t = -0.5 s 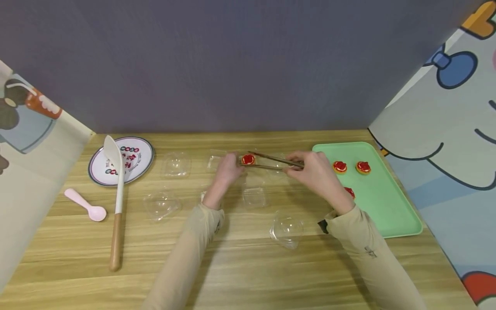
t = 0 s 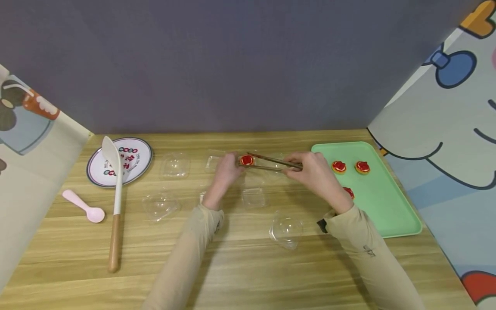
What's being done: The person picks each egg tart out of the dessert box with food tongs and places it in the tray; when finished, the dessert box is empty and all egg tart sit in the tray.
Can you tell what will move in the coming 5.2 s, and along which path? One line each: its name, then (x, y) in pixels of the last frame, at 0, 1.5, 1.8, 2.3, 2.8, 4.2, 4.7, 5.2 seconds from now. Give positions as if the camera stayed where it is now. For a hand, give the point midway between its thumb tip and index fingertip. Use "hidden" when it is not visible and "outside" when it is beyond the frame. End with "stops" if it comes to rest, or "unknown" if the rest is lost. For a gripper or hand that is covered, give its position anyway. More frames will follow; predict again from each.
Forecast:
metal food tongs: (274, 164) (279, 165) (283, 166) (301, 168) (322, 176) (399, 215) (407, 219) (410, 220)
egg tart with red topping: (246, 160) (248, 159) (251, 157) (265, 155) (284, 159) (359, 184) (369, 189) (372, 190)
right hand: (287, 167) (291, 169) (297, 169) (317, 173) (341, 183) (423, 228) (431, 232) (434, 233)

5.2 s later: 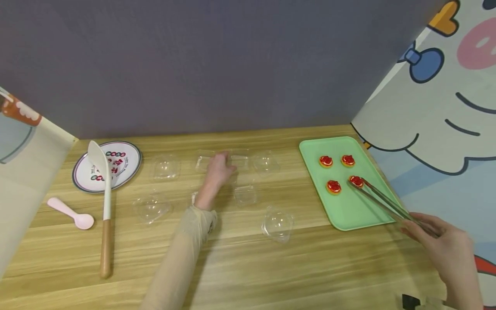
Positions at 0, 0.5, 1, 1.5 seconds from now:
metal food tongs: (392, 208) (386, 206) (315, 210) (305, 213)
right hand: (414, 218) (401, 216) (333, 219) (321, 229)

